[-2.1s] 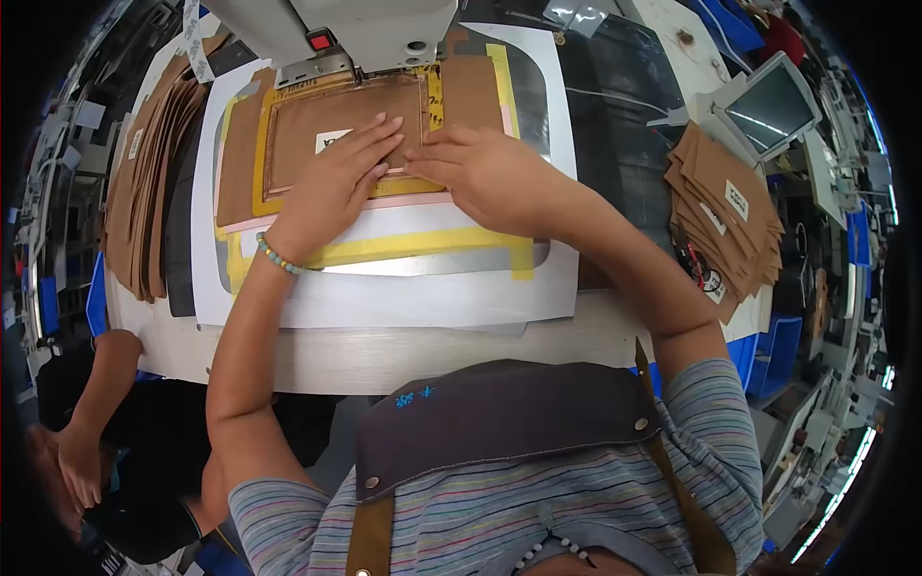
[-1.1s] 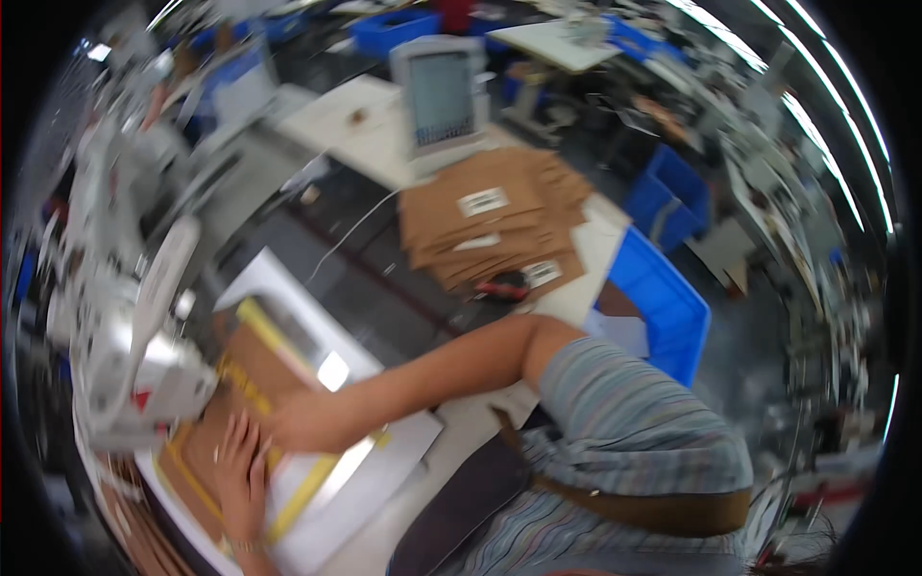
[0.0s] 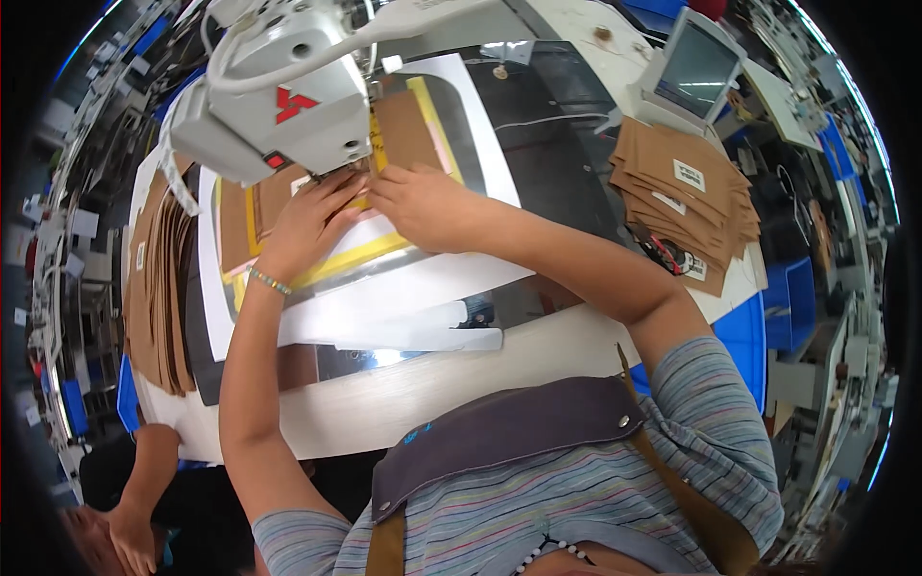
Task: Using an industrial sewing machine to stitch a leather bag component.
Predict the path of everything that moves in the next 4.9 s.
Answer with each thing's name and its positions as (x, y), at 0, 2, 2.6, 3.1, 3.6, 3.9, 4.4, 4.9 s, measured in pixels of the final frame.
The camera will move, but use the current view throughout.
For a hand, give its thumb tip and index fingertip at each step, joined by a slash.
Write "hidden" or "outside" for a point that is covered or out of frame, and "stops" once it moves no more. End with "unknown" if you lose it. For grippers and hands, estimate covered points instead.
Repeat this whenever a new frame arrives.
brown leather panel with labelled pocket: (324, 180) (408, 133) (400, 179) (371, 238) (371, 240) (370, 240) (371, 247) (309, 269)
left hand: (353, 211)/(359, 182) (304, 196)/(298, 180) (287, 230)/(292, 215) (265, 321)/(257, 295) (270, 317)/(259, 297) (267, 320)/(253, 299) (275, 328)/(254, 296) (213, 332)/(186, 309)
right hand: (398, 221)/(380, 207) (489, 134)/(488, 116) (512, 164)/(504, 110) (498, 217)/(488, 211) (502, 227)/(492, 221) (506, 230)/(496, 224) (511, 235)/(501, 229) (517, 253)/(481, 196)

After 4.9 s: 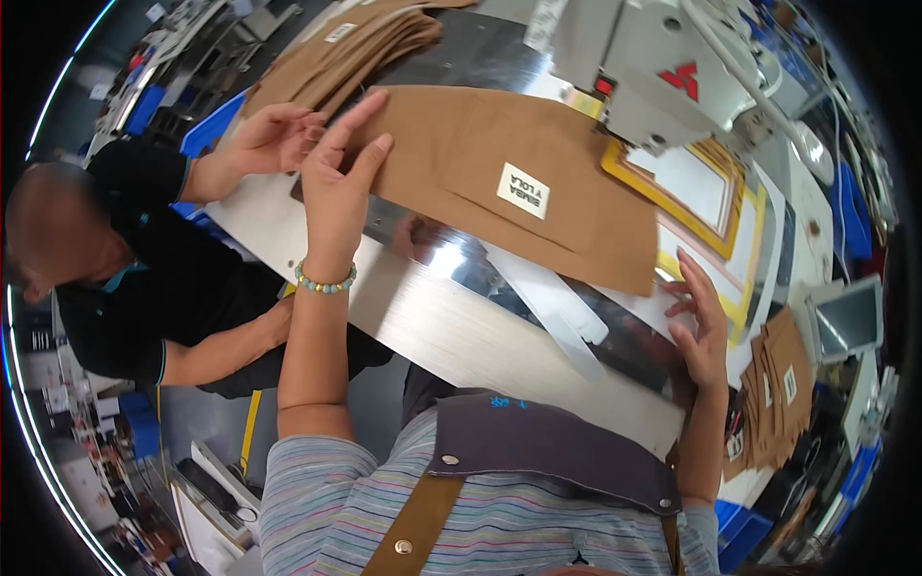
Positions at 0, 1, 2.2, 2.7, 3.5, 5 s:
brown leather panel with labelled pocket: (511, 180) (277, 252) (277, 252) (277, 252) (277, 252) hidden
translucent white strip: hidden (535, 275) (593, 257) (594, 256) (619, 256) (632, 159)
left hand: (380, 145)/(373, 103) (478, 229)/(479, 171) (556, 246)/(557, 190) (460, 45)/(439, 42) (603, 259)/(631, 212) (592, 230)/(586, 165)
right hand: (670, 326)/(681, 262) (551, 377)/(539, 321) (628, 309)/(627, 284) (624, 308)/(624, 265) (643, 289)/(636, 262) (644, 167)/(643, 159)

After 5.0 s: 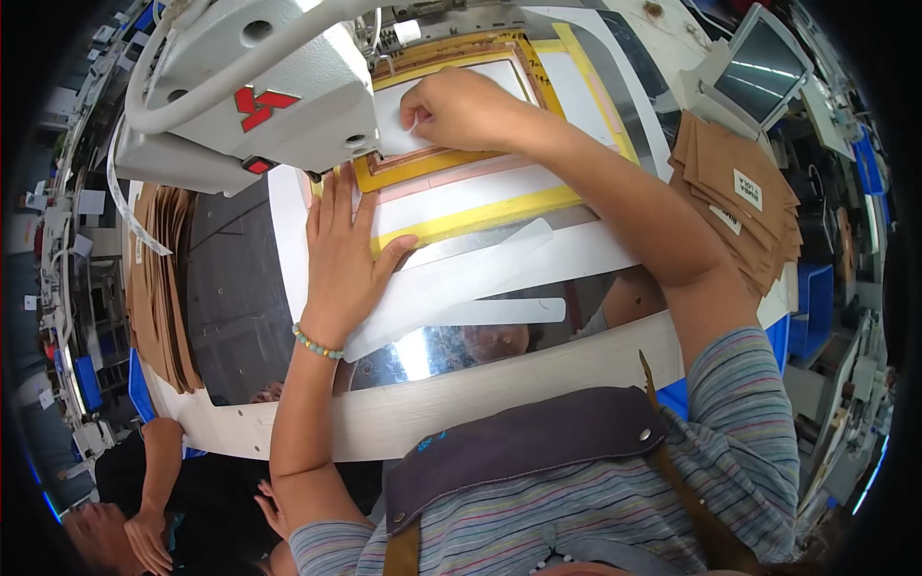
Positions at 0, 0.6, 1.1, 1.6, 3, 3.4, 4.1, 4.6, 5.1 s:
plain brown leather panel: hidden hidden hidden hidden hidden (150, 279) (150, 235) (115, 245) (81, 276)
translucent white strip: (403, 132) (426, 129) (449, 115) (446, 113) hidden hidden hidden hidden hidden
left hand: (418, 238)/(369, 182) (409, 229)/(370, 175) (400, 225)/(369, 179) (399, 223)/(369, 174) (355, 221)/(311, 181) (165, 289)/(163, 286) (146, 272)/(146, 276) (65, 249)/(68, 249) (29, 260)/(25, 257)
right hand: (420, 128)/(415, 121) (437, 123)/(432, 116) (531, 115)/(527, 119) (539, 110)/(533, 113) (681, 76)/(695, 48) (634, 114)/(634, 107) (612, 128)/(618, 115) (616, 128)/(619, 111) (620, 128)/(619, 107)

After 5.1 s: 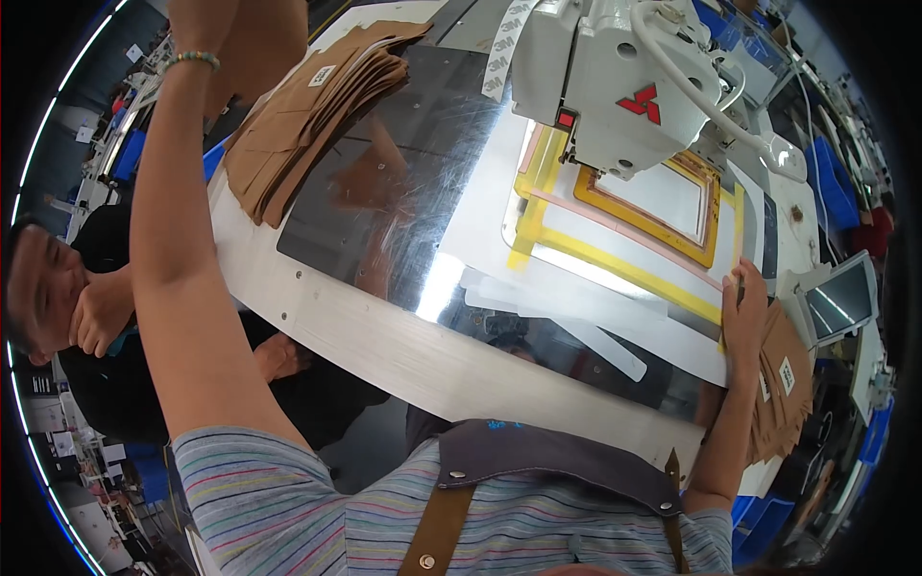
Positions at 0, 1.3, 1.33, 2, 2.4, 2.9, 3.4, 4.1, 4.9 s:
plain brown leather panel: (259, 43) (440, 168) (440, 168) (424, 154) (413, 174) (458, 158) (650, 188) (650, 194) (644, 186)
left hand: outside (336, 70)/(321, 66) (333, 69)/(319, 65) (382, 232)/(405, 202) (331, 252)/(336, 227) (342, 207)/(357, 189) (511, 184)/(528, 175) (517, 209)/(532, 173) (526, 215)/(539, 176)
right hand: (731, 283)/(738, 268) (643, 320)/(644, 294) (643, 318)/(644, 294) (524, 191)/(511, 175) (533, 212)/(525, 201) (563, 226)/(558, 219) (717, 283)/(716, 286) (701, 305)/(717, 279) (713, 305)/(722, 278)

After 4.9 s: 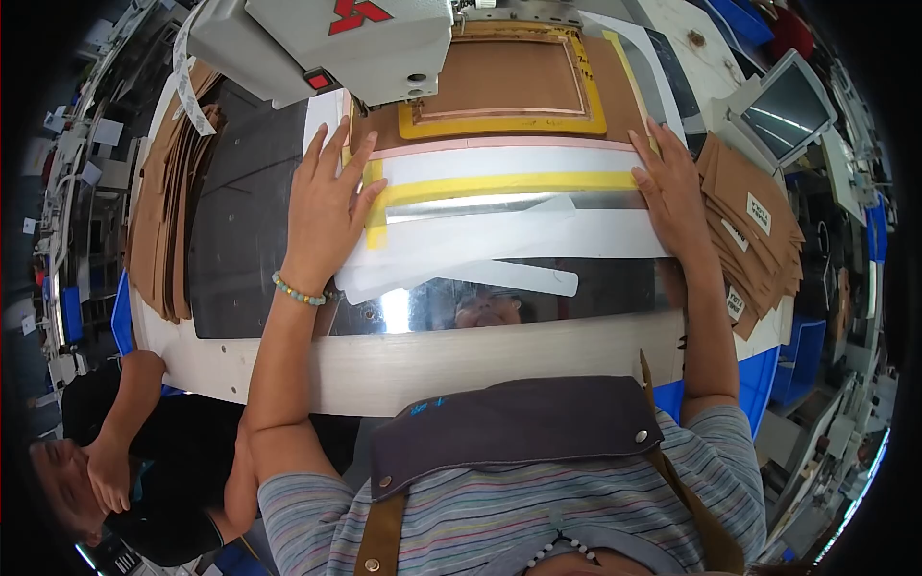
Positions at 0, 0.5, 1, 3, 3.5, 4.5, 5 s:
plain brown leather panel: (493, 84) (493, 85) (501, 91) (538, 73) stops
left hand: (378, 182)/(370, 137) (374, 184)/(367, 147) (363, 184)/(364, 144) (377, 190)/(407, 164) (366, 113)/(367, 100) (354, 96)/(363, 80) (379, 93)/(401, 73)
right hand: (636, 170)/(635, 136) (632, 172)/(628, 136) (620, 175)/(624, 139) (486, 76)/(489, 71) (476, 76)/(469, 73) (445, 118)/(415, 119) (443, 120)/(420, 119)

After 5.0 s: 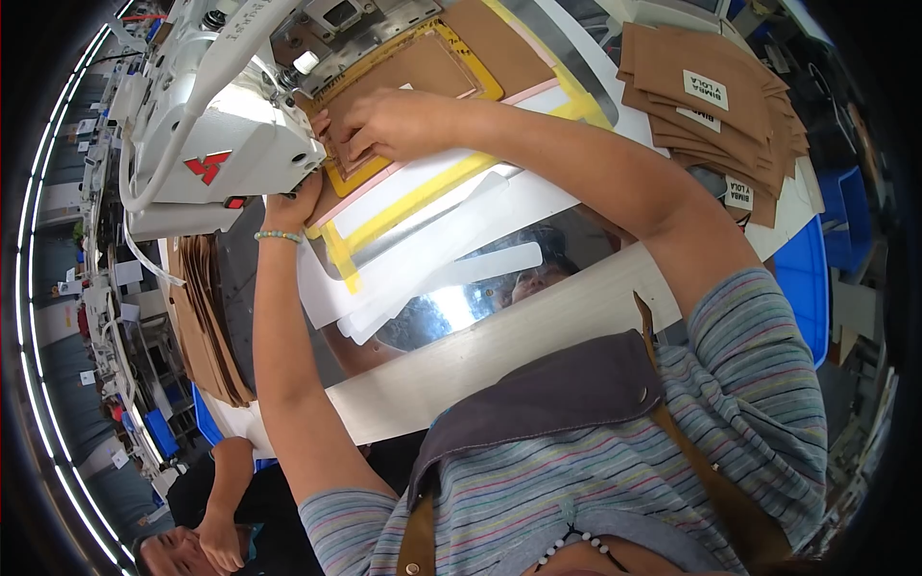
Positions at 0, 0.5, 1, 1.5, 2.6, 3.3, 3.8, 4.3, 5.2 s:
plain brown leather panel: (418, 69) (418, 69) (417, 70) (422, 69) (415, 155) (425, 156) (421, 160) (412, 166) (370, 194)
small brown pocket piece with white label: (377, 107) (378, 104) (380, 104) (387, 104) (417, 161) (428, 159) (429, 158) (417, 163) (372, 189)
left hand: (318, 155)/(325, 129) (319, 151)/(324, 117) (321, 149)/(318, 120) (320, 165)/(317, 136) (327, 224)/(328, 209) (406, 205)/(396, 167) (411, 204)/(395, 163) (406, 200)/(385, 163) (402, 204)/(385, 168)
right hand: (372, 155)/(354, 164) (372, 150)/(353, 160) (369, 149)/(350, 159) (367, 133)/(347, 138) (392, 164)/(376, 168) (508, 119)/(474, 98) (506, 107)/(479, 99) (492, 111)/(469, 101) (444, 140)/(414, 134)

